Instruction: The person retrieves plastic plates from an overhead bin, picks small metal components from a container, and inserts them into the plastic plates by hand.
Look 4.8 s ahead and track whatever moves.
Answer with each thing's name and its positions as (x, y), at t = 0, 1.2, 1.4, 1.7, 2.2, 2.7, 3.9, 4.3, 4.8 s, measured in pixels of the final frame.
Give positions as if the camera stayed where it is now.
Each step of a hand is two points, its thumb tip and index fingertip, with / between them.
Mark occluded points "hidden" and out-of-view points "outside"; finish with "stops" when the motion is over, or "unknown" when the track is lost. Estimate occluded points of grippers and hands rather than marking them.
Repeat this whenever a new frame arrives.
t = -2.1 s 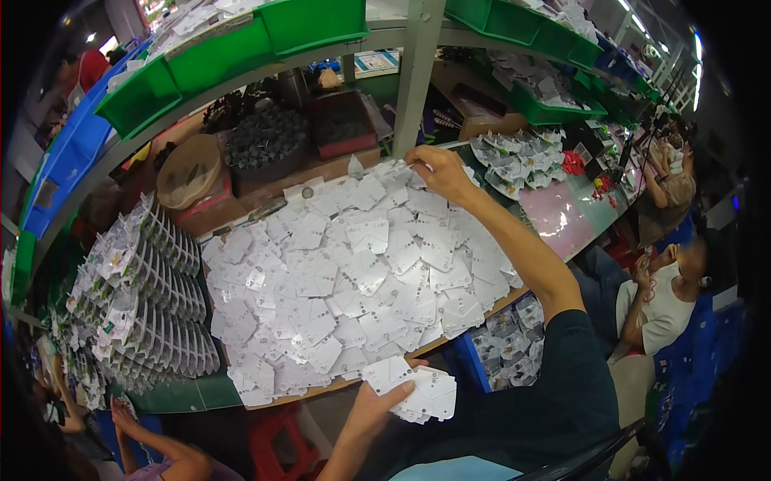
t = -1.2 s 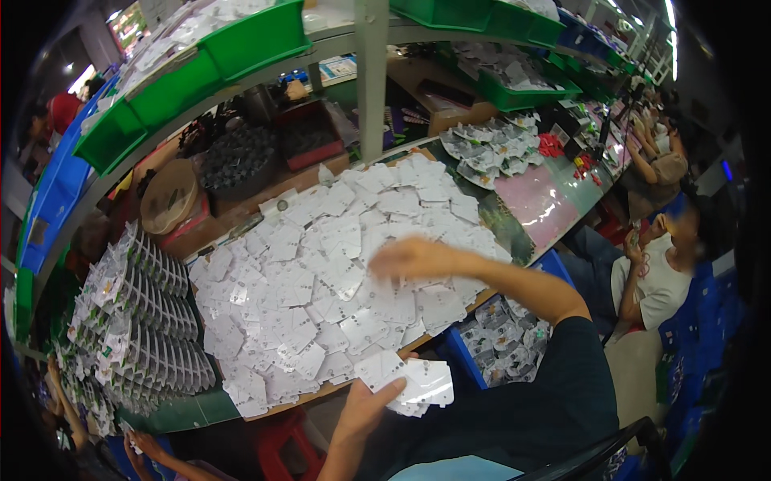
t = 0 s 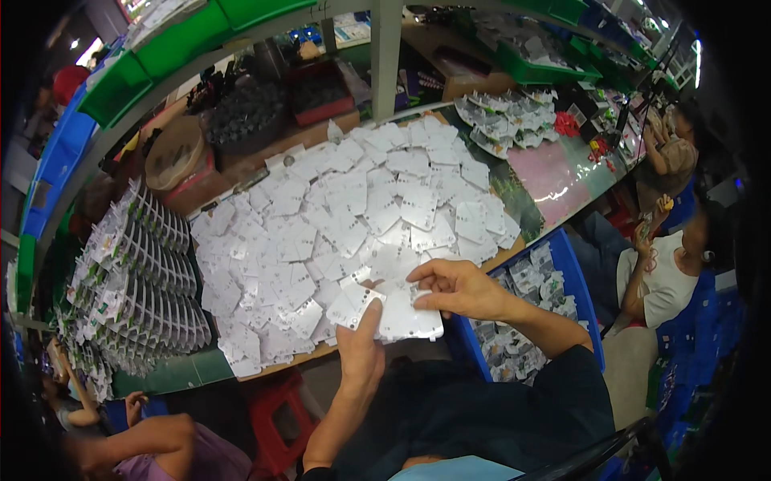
stack of white plastic plates: (385, 313) (393, 341) (407, 347) (415, 345) (419, 344) (409, 335) (405, 348) (426, 342) (402, 319)
white plastic plate: (407, 313) (380, 208) (380, 211) (380, 211) hidden hidden hidden hidden hidden
white plastic plate: hidden (370, 328) (386, 323) (399, 317) (392, 189) (384, 199) (380, 211) stops
white plastic plate: hidden hidden hidden hidden hidden hidden (399, 289) (394, 175) (388, 179)
left hand: (377, 303)/(369, 283) (394, 337)/(396, 309) (409, 333)/(412, 312) (412, 327)/(416, 316) (413, 329)/(417, 308) (404, 347)/(403, 314) (399, 325)/(416, 309) (415, 344)/(420, 307) (401, 329)/(387, 290)
right hand: (419, 301)/(411, 286) (400, 192)/(394, 184) (393, 292)/(386, 284) (406, 306)/(398, 300) (411, 183)/(407, 177) (409, 180)/(413, 169) (416, 260)/(404, 248) (408, 167)/(406, 157) (417, 270)/(415, 270)

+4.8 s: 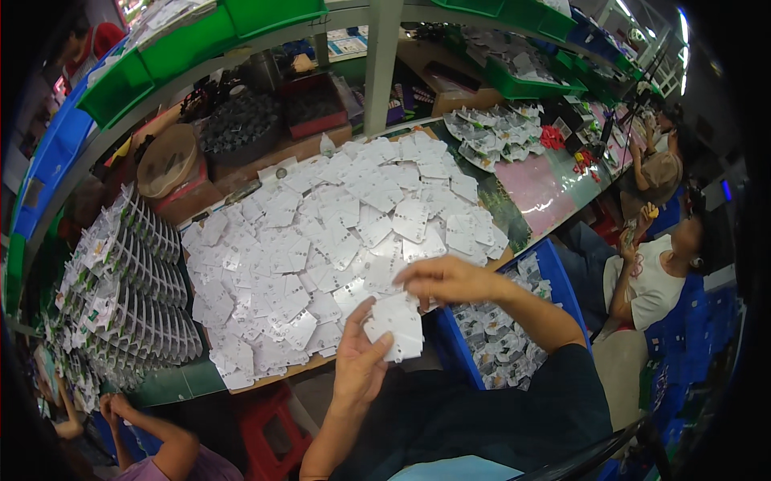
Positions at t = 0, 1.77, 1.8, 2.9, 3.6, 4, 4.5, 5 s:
stack of white plastic plates: (396, 329) (424, 325) (424, 324) (426, 330) (424, 326) (423, 331) (423, 333) (414, 319)
white plastic plate: (393, 315) (413, 146) (412, 146) (417, 141) (409, 138) (407, 140) (404, 144) (416, 137)
left hand: (396, 339)/(381, 302) (410, 324)/(407, 304) (411, 324)/(408, 304) (412, 329)/(408, 311) (410, 328)/(406, 310) (409, 334)/(405, 318) (410, 335)/(408, 318) (400, 325)/(396, 309)
right hand: (410, 282)/(407, 282) (423, 134)/(423, 132) (424, 133)/(423, 132) (424, 126)/(421, 125) (430, 130)/(429, 130) (418, 126)/(422, 125) (417, 129)/(414, 127) (408, 173)/(406, 180)

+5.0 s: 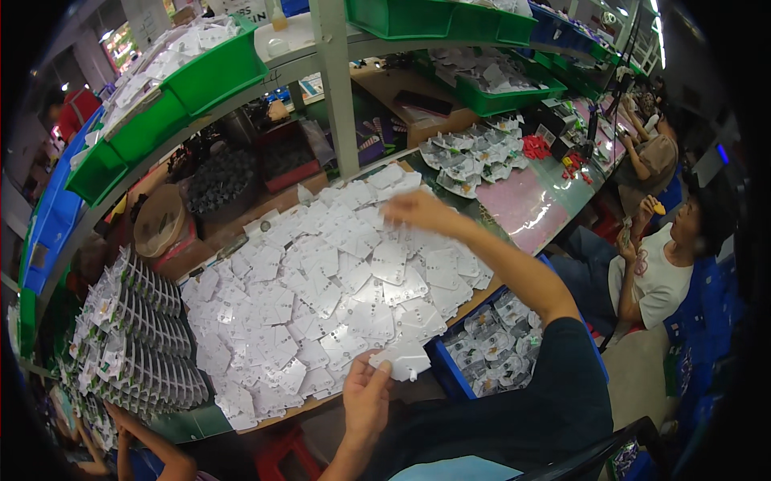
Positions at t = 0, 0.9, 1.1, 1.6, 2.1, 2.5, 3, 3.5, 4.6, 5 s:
stack of white plastic plates: (402, 360) (412, 367) (421, 375) (410, 361) (394, 181) (388, 193) stops
stack of white plastic plates: hidden hidden hidden hidden hidden hidden hidden hidden (231, 25) (197, 17)
left hand: (389, 365)/(386, 350) (399, 377)/(405, 368) (411, 384)/(420, 375) (409, 374)/(425, 362) (423, 377)/(435, 368) unknown
right hand: (390, 213)/(390, 219) (433, 374)/(418, 347) (427, 371)/(411, 344) (421, 353)/(409, 346) (394, 168)/(390, 164) (390, 181)/(389, 176) (367, 202)/(368, 193) (167, 51)/outside (238, 31)/(244, 17) (186, 19)/(189, 17)

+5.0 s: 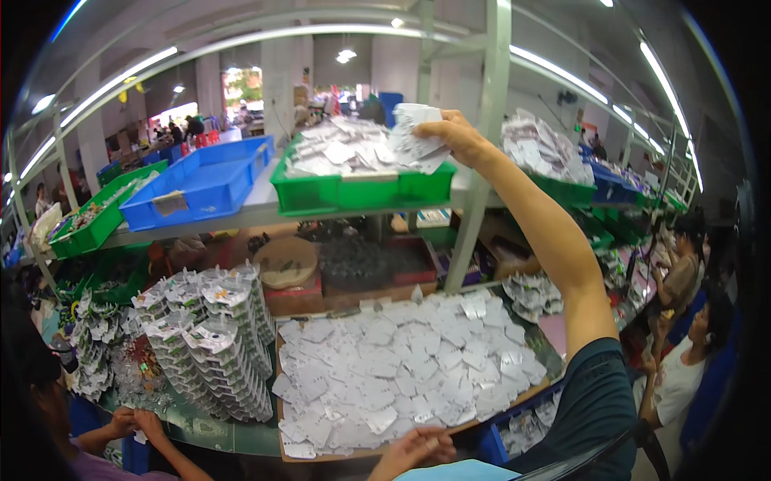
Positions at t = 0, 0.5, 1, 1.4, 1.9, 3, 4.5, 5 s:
stack of white plastic plates: (418, 137) (434, 421) (457, 427) (448, 447) (445, 460) (446, 470) (422, 466) (421, 469)
white plastic plate: hidden hidden hidden (463, 454) (473, 448) (454, 386) hidden hidden
white plastic plate: hidden hidden hidden hidden hidden hidden (414, 397) (399, 402)
left hand: (434, 441)/(442, 427) (415, 424)/(424, 410) (436, 429)/(435, 417) (433, 445)/(432, 435) (432, 461)/(435, 452) (444, 471)/(444, 455) (422, 461)/(421, 445) (421, 466)/(422, 452)
right hand: (415, 136)/(408, 131) (438, 421)/(431, 404) (471, 422)/(476, 408) (473, 444)/(471, 437) (486, 435)/(477, 423) (473, 382)/(466, 370) (424, 392)/(418, 386) (405, 391)/(400, 386)

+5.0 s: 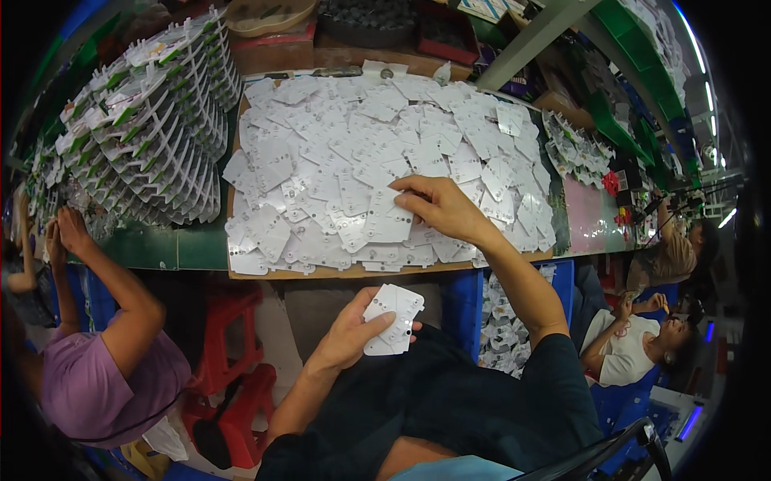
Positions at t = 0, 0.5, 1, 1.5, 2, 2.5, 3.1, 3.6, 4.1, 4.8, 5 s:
stack of white plastic plates: (393, 319) (405, 320) (420, 315) (417, 313) (419, 321) (417, 322) (417, 324) (419, 309) (423, 306) (429, 298) (428, 290)
white plastic plate: hidden (408, 308) (419, 294) (436, 242) (434, 205) (425, 214) (429, 214) (430, 240) (431, 239) (432, 244) (432, 251)
left hand: (395, 316)/(398, 293) (406, 322)/(407, 290) (421, 315)/(416, 284) (416, 315)/(413, 277) (422, 319)/(421, 287) (419, 317)/(419, 288) (417, 318)/(418, 290) (413, 308)/(411, 279) (419, 305)/(416, 276) (419, 303)/(418, 277) (417, 295)/(417, 274)
right hand: (401, 201)/(395, 191) (427, 304)/(420, 281) (438, 294)/(432, 269) (456, 254)/(451, 230) (458, 212)/(454, 188) (450, 216)/(447, 202) (430, 238)/(431, 191) (438, 262)/(433, 221) (453, 237)/(445, 220) (461, 245)/(458, 228) (464, 269)/(465, 255)

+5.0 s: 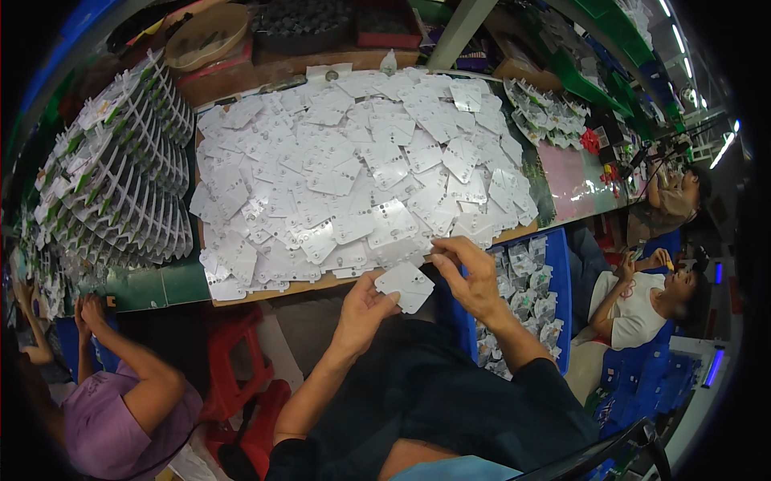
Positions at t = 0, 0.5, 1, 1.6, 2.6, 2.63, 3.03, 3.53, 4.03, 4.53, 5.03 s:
stack of white plastic plates: (406, 287) (399, 293) (407, 297) (412, 292) (377, 203) stops
left hand: (396, 294)/(393, 273) (390, 299)/(388, 284) (397, 301)/(397, 285) (400, 298)/(399, 278) (405, 294)/(420, 283) (404, 293)/(418, 282) (401, 286)/(414, 272) (405, 287)/(416, 274) (409, 285)/(418, 262) (420, 297)/(430, 277) (405, 320)/(410, 288)
right hand: (437, 261)/(435, 246) (421, 273)/(427, 258) (421, 226)/(416, 220) (431, 243)/(426, 220) (403, 196)/(400, 192) (399, 197)/(397, 193) (400, 201)/(401, 190) (438, 222)/(438, 209) (444, 237)/(443, 227) (430, 243)/(428, 229) (381, 231)/(381, 191)

